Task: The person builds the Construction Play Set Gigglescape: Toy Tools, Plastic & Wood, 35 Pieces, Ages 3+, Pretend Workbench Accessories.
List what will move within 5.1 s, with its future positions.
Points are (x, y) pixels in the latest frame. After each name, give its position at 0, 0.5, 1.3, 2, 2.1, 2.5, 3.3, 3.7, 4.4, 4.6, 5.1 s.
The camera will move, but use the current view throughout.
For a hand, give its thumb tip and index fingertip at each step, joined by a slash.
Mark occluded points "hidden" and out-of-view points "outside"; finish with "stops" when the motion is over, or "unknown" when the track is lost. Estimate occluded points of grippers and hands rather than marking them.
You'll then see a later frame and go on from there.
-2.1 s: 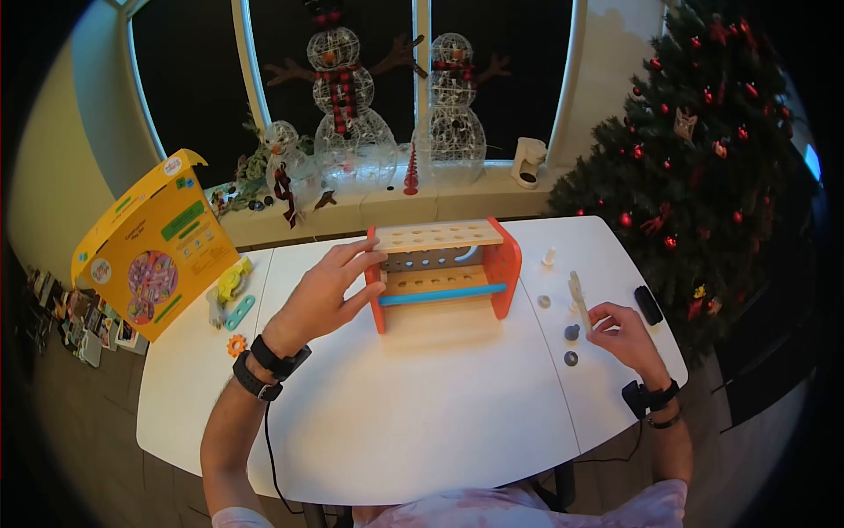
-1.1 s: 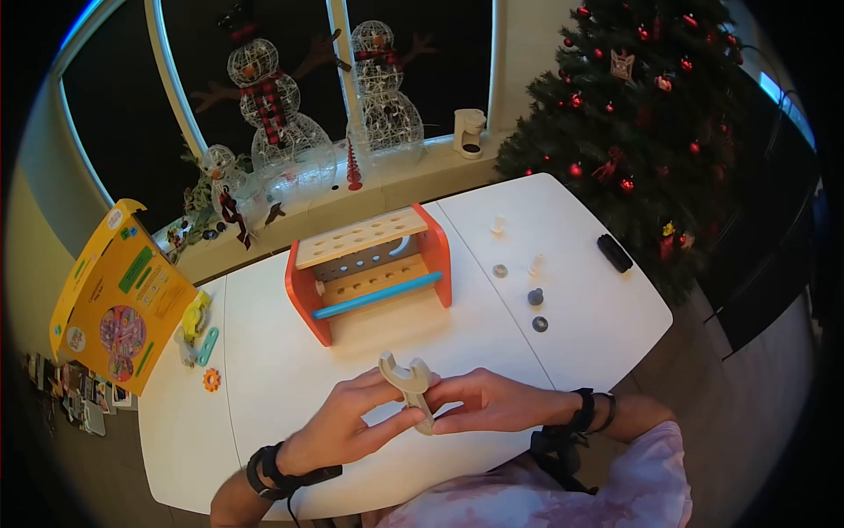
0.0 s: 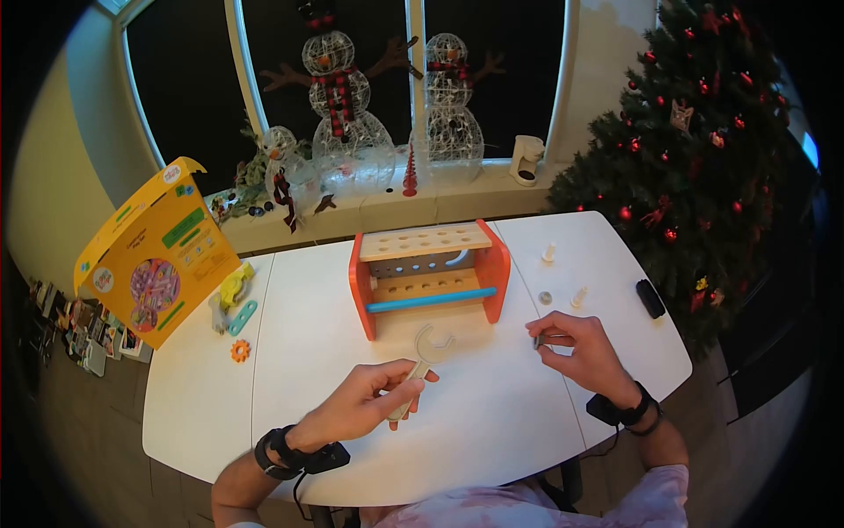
gray toy wrench: (418, 370) (430, 379) (434, 381) (421, 376) (421, 376) (422, 361) (446, 279) (449, 272) stops
gray toy nut: (538, 341) (463, 356) (462, 361) (441, 345) (440, 343) (435, 325) hidden hidden hidden hidden hidden
gray toy bolt: (574, 327) (574, 327) (574, 327) (574, 327) (574, 326) (570, 306) (473, 198) (445, 219) (442, 232) stops
left hand: (422, 379)/(434, 379) (421, 383)/(441, 395) (429, 387)/(446, 392) (415, 386)/(438, 383) (416, 386)/(437, 378) (421, 373)/(433, 357) (448, 278)/(455, 274) (451, 272)/(459, 264) (448, 268)/(455, 261) stops
right hand: (539, 348)/(536, 334) (478, 369)/(469, 356) (477, 375)/(463, 358) (581, 324)/(579, 308) (576, 329)/(578, 311) (569, 315)/(569, 300) (479, 203)/(476, 188) (454, 216)/(445, 205) (444, 231)/(431, 226) (446, 231)/(438, 225) (431, 227)/(450, 221)

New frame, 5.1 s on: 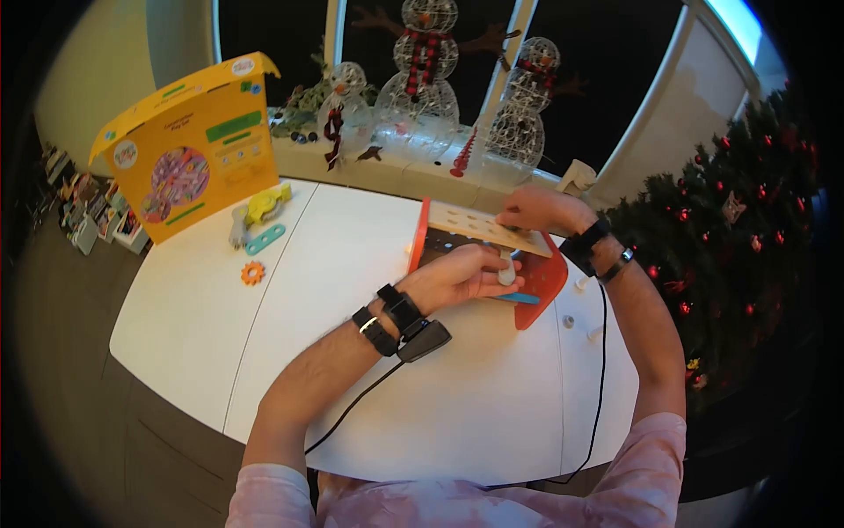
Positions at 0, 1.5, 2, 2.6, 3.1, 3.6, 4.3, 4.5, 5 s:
gray toy wrench: (506, 267) (506, 271) (507, 271) (507, 266) (504, 280) (562, 325) (568, 245) (571, 245) (585, 273)
gray toy bolt: (505, 223) (510, 224) (509, 225) (510, 226) (511, 227) (511, 227) (509, 226) (510, 228) (508, 271)
left hand: (506, 258)/(511, 252) (511, 256)/(517, 250) (509, 260)/(517, 252) (509, 259)/(515, 253) (505, 281)/(513, 275) (543, 351)/(548, 348) (438, 199)/(429, 228) (434, 214)/(433, 232) (412, 282)/(413, 235)
right hand: (497, 217)/(514, 218) (499, 212)/(520, 224) (502, 216)/(516, 224) (500, 218)/(509, 225) (542, 219)/(565, 236) (562, 330)/(546, 328) (556, 237)/(539, 246) (557, 242)/(544, 244) (550, 303)/(570, 272)

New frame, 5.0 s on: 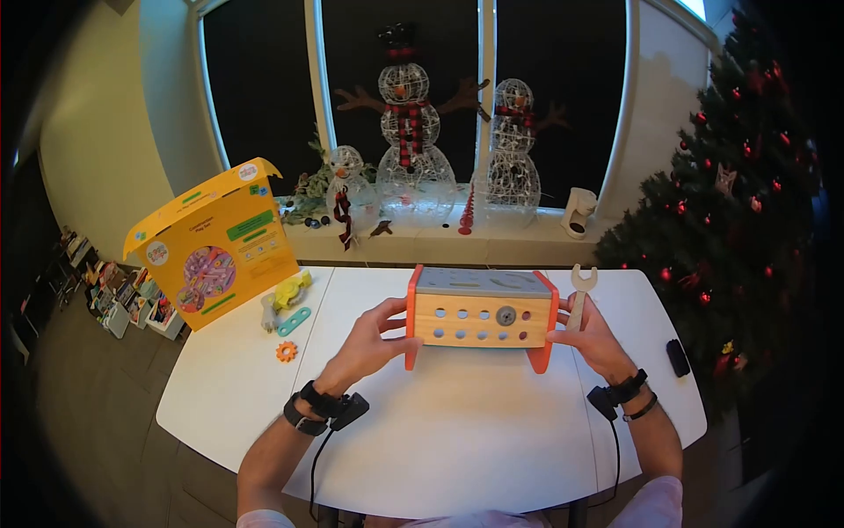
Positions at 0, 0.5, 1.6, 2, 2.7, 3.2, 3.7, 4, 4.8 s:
gray toy wrench: (579, 300) (576, 325) (501, 440) (459, 424) (418, 418) (419, 413) (417, 418) (420, 407) (418, 417)
gray toy bolt: (505, 315) (500, 351) stops
white toy peg: (614, 351) (614, 351) (614, 351) (617, 346) (621, 340) (622, 335) (617, 336) stops
left hand: (421, 341)/(417, 301) (419, 356)/(409, 338) (489, 449)/(505, 435) (452, 436)/(450, 428) (417, 431)/(412, 421) (407, 427)/(406, 414) (410, 429)/(412, 414) (410, 422)/(413, 408) (410, 425)/(415, 407)
right hand: (550, 335)/(566, 302) (541, 358)/(554, 312) (501, 458)/(491, 459) (591, 355)/(591, 347) (615, 345)/(620, 340) (615, 338)/(620, 328) (612, 343)/(614, 333) (610, 344)/(608, 334) (610, 341)/(605, 330)

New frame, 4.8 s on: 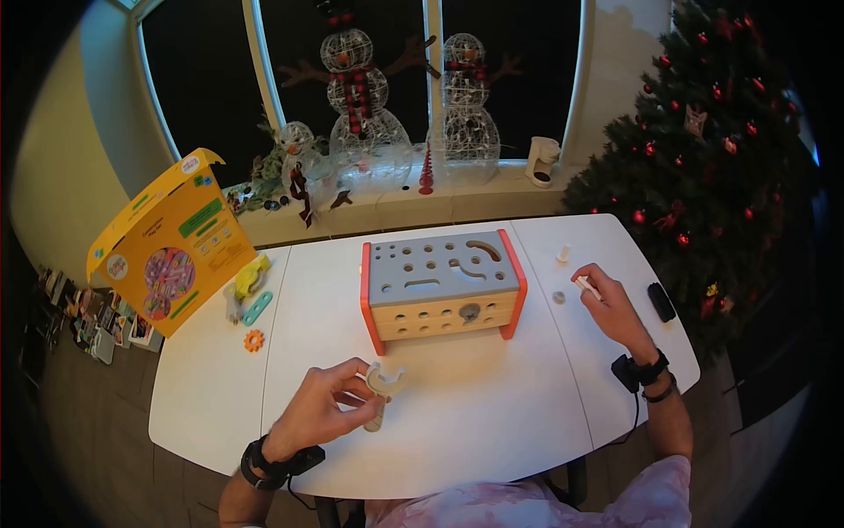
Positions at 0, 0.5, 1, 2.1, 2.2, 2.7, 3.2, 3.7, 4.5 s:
gray toy wrench: (380, 395) (453, 441) (520, 384) (588, 315) (589, 316) (598, 322) stops
white toy peg: (587, 286) (527, 429) (557, 378) (592, 317) (582, 322) (496, 362) (448, 359) (427, 333) (419, 332)
orange toy gear: (253, 341) (253, 341) (253, 341) (271, 338) (287, 342) (386, 359) (424, 319) stops
left hand: (378, 403)/(380, 383) (455, 448)/(467, 431) (449, 431)/(468, 382) (275, 329)/(266, 326) (288, 329)/(280, 330) (376, 355)/(384, 338) (418, 324)/(421, 307) (412, 318)/(415, 300) (410, 319)/(405, 307)
right hand: (585, 289)/(579, 278) (488, 458)/(472, 439) (525, 390)/(518, 368) (595, 319)/(592, 306) (582, 325)/(575, 314) (511, 374)/(495, 350) (458, 376)/(454, 361) (430, 346)/(432, 332) (424, 338)/(436, 332)

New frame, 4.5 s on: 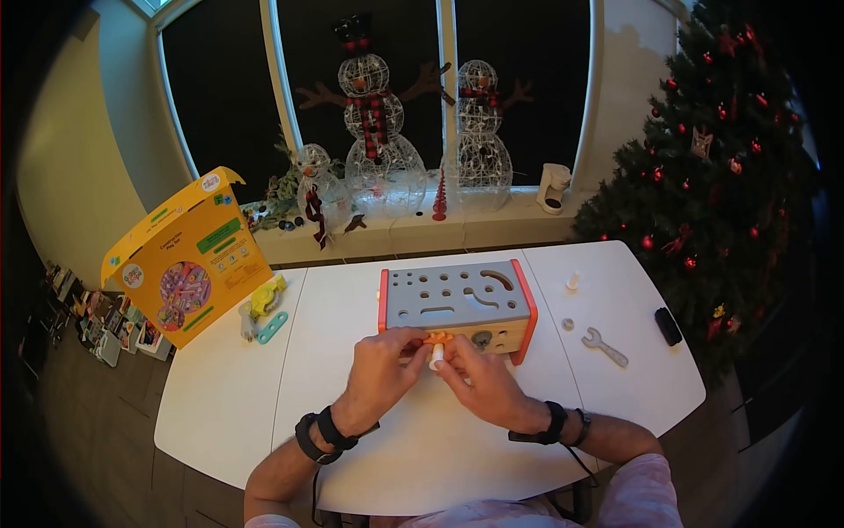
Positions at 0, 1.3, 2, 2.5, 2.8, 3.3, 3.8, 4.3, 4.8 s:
left hand: (425, 344)/(421, 332) (432, 359)/(422, 315) (437, 359)/(420, 313) (441, 358)/(422, 314) (437, 363)/(422, 312) (425, 357)/(437, 343) (427, 355)/(440, 338) (426, 355)/(442, 339) (418, 367)/(413, 341)
right hand: (439, 362)/(450, 356) (444, 349)/(454, 346) (481, 344)/(484, 328) (493, 336)/(492, 302) stops

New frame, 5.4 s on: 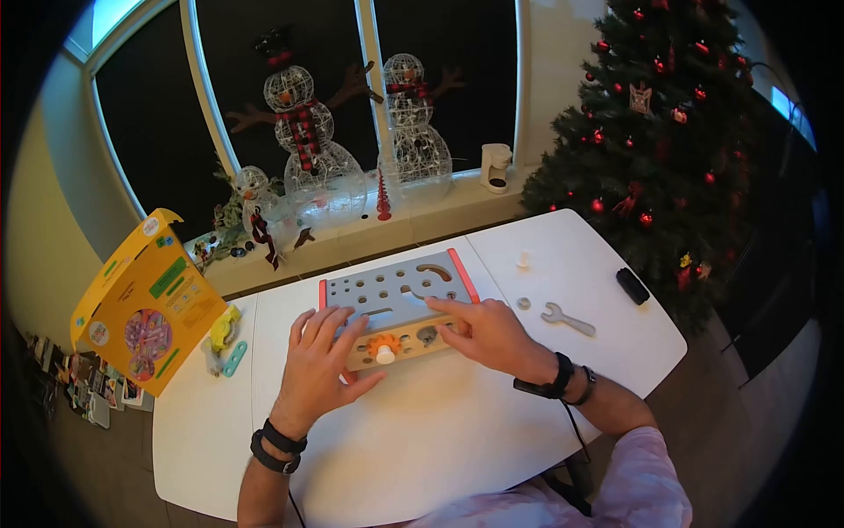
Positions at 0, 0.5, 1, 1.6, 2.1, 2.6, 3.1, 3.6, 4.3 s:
white toy peg: (524, 261) (518, 255) (515, 251) (442, 279) (449, 277) (454, 278) stops
right hand: (443, 327)/(431, 299) (507, 250)/(495, 236) (523, 254)/(518, 250) (445, 286)/(443, 269) (449, 288)/(454, 267) (446, 296)/(453, 271) (434, 297)/(448, 275) (447, 296)/(451, 278) (452, 294)/(458, 282)

